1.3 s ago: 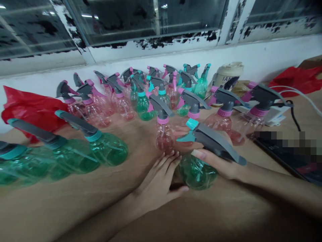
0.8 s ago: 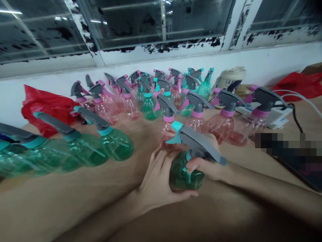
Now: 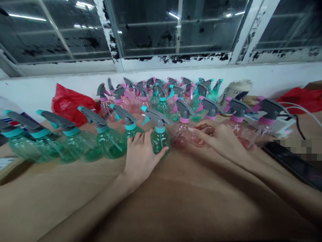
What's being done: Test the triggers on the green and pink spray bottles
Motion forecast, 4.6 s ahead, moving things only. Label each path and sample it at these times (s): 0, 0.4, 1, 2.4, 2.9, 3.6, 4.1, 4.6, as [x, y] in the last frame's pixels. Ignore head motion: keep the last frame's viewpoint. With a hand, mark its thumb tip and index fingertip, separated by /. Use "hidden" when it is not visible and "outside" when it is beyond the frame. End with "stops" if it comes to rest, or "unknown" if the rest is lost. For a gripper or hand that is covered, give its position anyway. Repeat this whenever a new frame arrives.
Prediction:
green spray bottle with teal trigger: [160, 134] [159, 130] [158, 128] stops
pink spray bottle with grey head: [183, 128] [186, 132] [191, 139] [227, 151] [225, 151] stops
left hand: [165, 147]/[153, 131] [163, 139]/[153, 125] [186, 164]/[178, 140] [203, 180]/[195, 154] [202, 179]/[196, 155] [200, 178]/[196, 158] stops

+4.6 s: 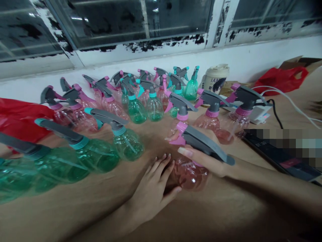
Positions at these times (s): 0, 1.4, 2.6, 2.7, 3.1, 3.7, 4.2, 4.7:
right hand: [179, 153]/[178, 148] [180, 146]/[185, 152] [180, 152]/[174, 142] [180, 150]/[174, 142] [181, 148]/[181, 153] [179, 159]/[172, 140] [179, 152]/[178, 155] [179, 151]/[180, 156]

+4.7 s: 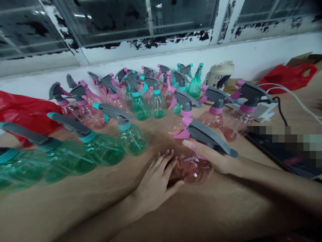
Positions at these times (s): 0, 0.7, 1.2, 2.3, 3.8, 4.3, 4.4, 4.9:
pink spray bottle with grey head: [196, 159] [197, 159] [195, 161] [159, 131] [159, 127] stops
pink spray bottle with grey head: [185, 115] [185, 115] [185, 115] [185, 115] [199, 149] [219, 170] [225, 168] [238, 155]
left hand: [181, 183]/[177, 161] [181, 183]/[177, 162] [181, 182]/[177, 160] [182, 190]/[181, 175] [182, 180]/[176, 153] [209, 187]/[200, 156] [214, 185]/[204, 153] [197, 181]/[192, 153]
right hand: [184, 145]/[184, 149] [181, 148]/[186, 145] [188, 165]/[189, 143] [152, 138]/[164, 122] [198, 164]/[209, 147] [221, 170]/[208, 132] [225, 159]/[209, 129] [220, 135]/[218, 134]

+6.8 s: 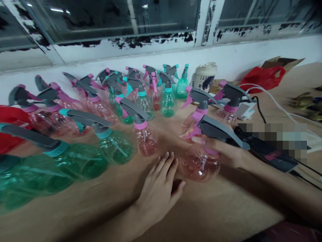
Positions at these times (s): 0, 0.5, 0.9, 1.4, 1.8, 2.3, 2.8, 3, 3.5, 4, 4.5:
pink spray bottle with grey head: [202, 158] [205, 158] [205, 156] [206, 156] [211, 159] [207, 157] stops

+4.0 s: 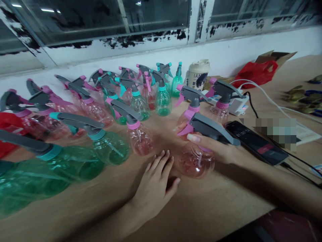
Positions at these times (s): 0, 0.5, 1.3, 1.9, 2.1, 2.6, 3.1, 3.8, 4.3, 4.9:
pink spray bottle with grey head: [198, 153] [197, 153] [198, 154] [196, 153] [197, 153] [196, 152] [184, 144] [165, 126] [165, 124] [165, 124]
left hand: [177, 178]/[174, 159] [177, 178]/[174, 159] [176, 179]/[173, 159] [176, 178]/[173, 159] [176, 178]/[174, 159] [176, 178]/[173, 159] [174, 185]/[171, 169] [178, 189]/[176, 172] [179, 192]/[180, 175] [179, 185]/[182, 174]
right hand: [188, 137]/[182, 134] [186, 137]/[186, 134] [185, 136]/[184, 138] [183, 140]/[185, 143] [185, 145]/[176, 134] [189, 163]/[190, 133] [183, 159]/[190, 137] [162, 136]/[172, 118] [202, 126]/[202, 123] [187, 120]/[196, 110]

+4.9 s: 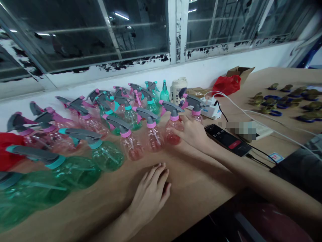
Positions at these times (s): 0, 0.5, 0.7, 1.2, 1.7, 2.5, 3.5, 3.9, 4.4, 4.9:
pink spray bottle with grey head: [174, 126] [187, 151] [184, 157] [175, 156] [174, 151] [181, 155] [181, 159] [178, 161] [175, 158] [175, 160]
left hand: [166, 183]/[169, 173] [178, 176]/[168, 149] [185, 175]/[173, 147] [178, 174]/[166, 149] [178, 169]/[165, 145] [184, 176]/[173, 147] [175, 189]/[172, 165] stops
right hand: [169, 127]/[178, 119] [183, 159]/[189, 140] [182, 169]/[187, 146] [198, 126]/[204, 113] [197, 128]/[199, 119] [205, 157]/[201, 137] [179, 149]/[184, 151] [177, 145]/[177, 148] [175, 146]/[175, 153] [176, 147]/[182, 152]

